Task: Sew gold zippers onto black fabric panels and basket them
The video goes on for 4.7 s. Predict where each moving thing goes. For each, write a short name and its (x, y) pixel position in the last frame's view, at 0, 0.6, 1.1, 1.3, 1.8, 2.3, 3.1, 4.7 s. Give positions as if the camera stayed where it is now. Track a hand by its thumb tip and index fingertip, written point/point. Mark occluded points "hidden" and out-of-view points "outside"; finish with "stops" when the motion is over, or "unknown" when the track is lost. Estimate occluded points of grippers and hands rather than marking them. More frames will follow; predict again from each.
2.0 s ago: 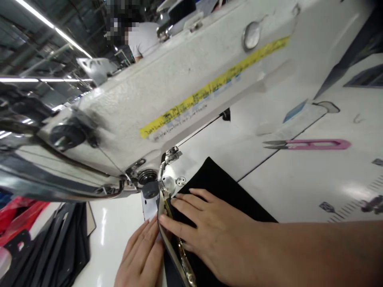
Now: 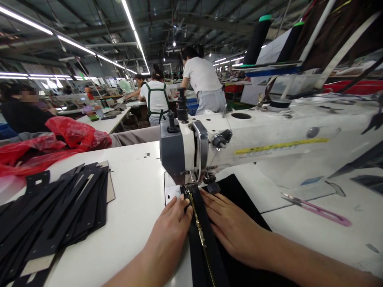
black fabric panel with gold zipper and trim: (223, 243) (217, 233) (218, 233) (218, 234) (219, 238) (221, 241) (226, 223) (222, 209)
left hand: (189, 216)/(197, 209) (190, 215)/(197, 208) (189, 217)/(198, 208) (189, 217)/(197, 208) (192, 215)/(199, 208) (192, 212)/(198, 207) (182, 221)/(196, 213) (188, 208)/(195, 207)
right hand: (211, 224)/(192, 202) (212, 222)/(191, 201) (212, 222)/(191, 199) (211, 221)/(192, 199) (212, 222)/(192, 202) (209, 221)/(192, 201) outside/(206, 279) (199, 244)/(193, 244)

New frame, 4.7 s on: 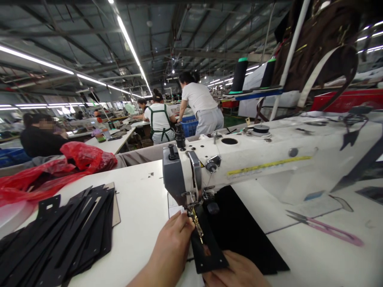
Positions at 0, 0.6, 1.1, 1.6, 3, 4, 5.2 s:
black fabric panel with gold zipper and trim: (227, 230) (222, 203) (224, 235) (224, 238) (225, 216) (223, 209) (222, 200)
left hand: (193, 229)/(201, 228) (187, 230)/(194, 227) (187, 243)/(199, 235) (191, 240)/(200, 232) (192, 226)/(197, 224) (190, 231)/(198, 230) (190, 223)/(194, 224)
right hand: (206, 270)/(201, 271) (202, 231)/(197, 236) (204, 219)/(200, 221) (208, 212)/(205, 216) (207, 248)/(200, 252) (207, 240)/(197, 238) (205, 216)/(195, 213)

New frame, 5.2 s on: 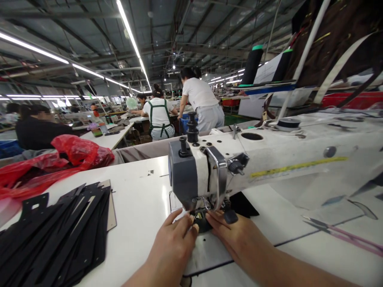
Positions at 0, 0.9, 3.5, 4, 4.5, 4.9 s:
black fabric panel with gold zipper and trim: (233, 205) (234, 202) (244, 241) (242, 241) (244, 233) (250, 231)
left hand: (196, 230)/(200, 230) (193, 223)/(196, 226) outside/(287, 275) (190, 226)/(197, 228) (196, 237)/(202, 232) (196, 234)/(201, 227)

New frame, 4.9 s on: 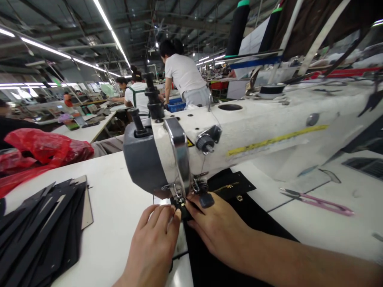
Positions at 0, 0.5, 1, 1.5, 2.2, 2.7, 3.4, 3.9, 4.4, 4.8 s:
black fabric panel with gold zipper and trim: (230, 211) (234, 218) (224, 222) (224, 220) (220, 227) (211, 255) outside outside (229, 267) (219, 239)
left hand: (176, 223)/(182, 214) (178, 221)/(182, 215) (177, 216)/(180, 214) (174, 212)/(179, 212) (176, 219)/(179, 217) (176, 263)/(188, 250) (205, 250)/(208, 236) (202, 237)/(208, 229) outside (179, 244)/(190, 232)
right hand: (191, 218)/(187, 214) (190, 219)/(187, 213) (189, 216)/(185, 209) (187, 212)/(181, 205) (201, 214)/(196, 200) outside (244, 230)/(248, 250) unknown

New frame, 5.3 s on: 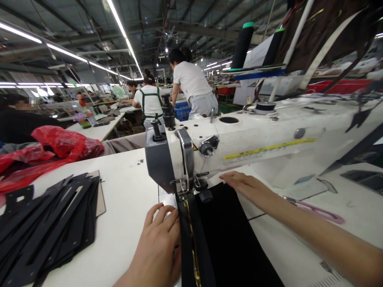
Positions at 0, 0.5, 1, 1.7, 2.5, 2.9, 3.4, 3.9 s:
black fabric panel with gold zipper and trim: (218, 238) (215, 237) (217, 246) (221, 251) (220, 238) (217, 230) (221, 239) (223, 229)
left hand: (179, 241)/(187, 237) (178, 234)/(184, 217) (180, 231)/(193, 221) (183, 225)/(193, 216) (180, 254)/(194, 236) (177, 256)/(192, 232) outside/(205, 270) (196, 265)/(196, 270)
right hand: (226, 178)/(224, 187) (205, 203)/(198, 200) (201, 216)/(187, 204) (198, 211)/(185, 202) (208, 269)/(201, 250) (207, 250)/(199, 245) outside (210, 252)/(229, 278)

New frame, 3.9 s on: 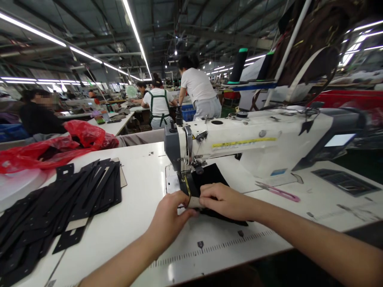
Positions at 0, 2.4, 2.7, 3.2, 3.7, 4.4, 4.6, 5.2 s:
black fabric panel with gold zipper and trim: (209, 190) (206, 184) (207, 181) (203, 178) (204, 177) (206, 174) (205, 177) (204, 176)
left hand: (191, 210)/(190, 210) (182, 193)/(186, 193) (182, 188)/(185, 188) (181, 188)/(187, 183) (184, 191)/(189, 188) (181, 189)/(191, 189) (180, 190)/(190, 188) (183, 192)/(188, 192)
right hand: (200, 200)/(209, 212) (199, 194)/(196, 205) (194, 189)/(192, 197) (190, 191)/(185, 190) (191, 181)/(189, 186) unknown

